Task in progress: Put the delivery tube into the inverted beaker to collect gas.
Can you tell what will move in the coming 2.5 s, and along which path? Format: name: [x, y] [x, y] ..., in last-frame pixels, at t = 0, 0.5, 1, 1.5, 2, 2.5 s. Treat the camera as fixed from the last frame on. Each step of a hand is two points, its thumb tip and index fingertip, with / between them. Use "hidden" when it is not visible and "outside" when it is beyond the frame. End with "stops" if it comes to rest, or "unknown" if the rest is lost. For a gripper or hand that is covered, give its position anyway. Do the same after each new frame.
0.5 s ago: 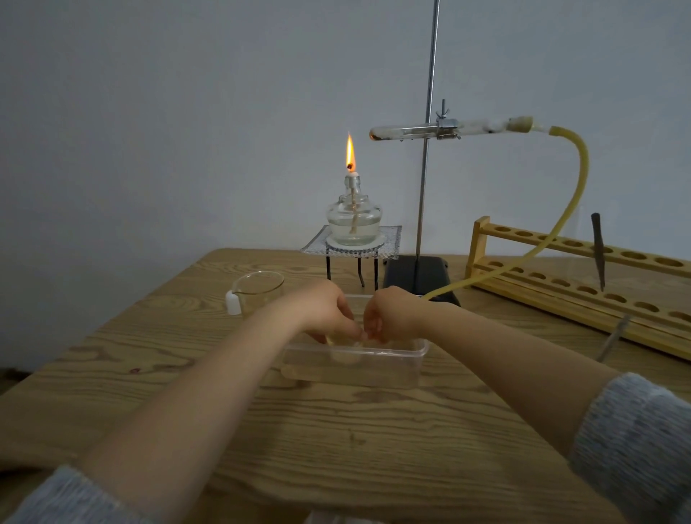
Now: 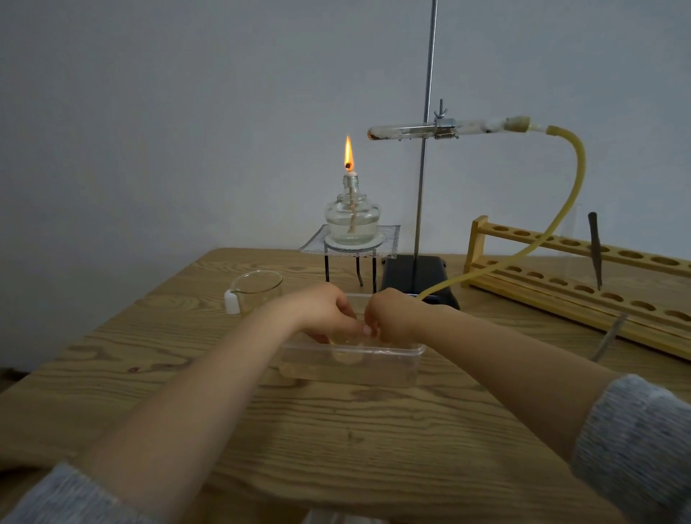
left hand: [372, 328]/[361, 322] [369, 324]/[358, 322] [364, 333]/[357, 322] [363, 331]/[356, 321] [365, 324]/[356, 316] [369, 311]/[365, 308]
right hand: [374, 329]/[370, 330] [375, 326]/[373, 330] [377, 327]/[369, 329] [382, 323]/[363, 324] [379, 322]/[361, 321] [379, 320]/[363, 316]

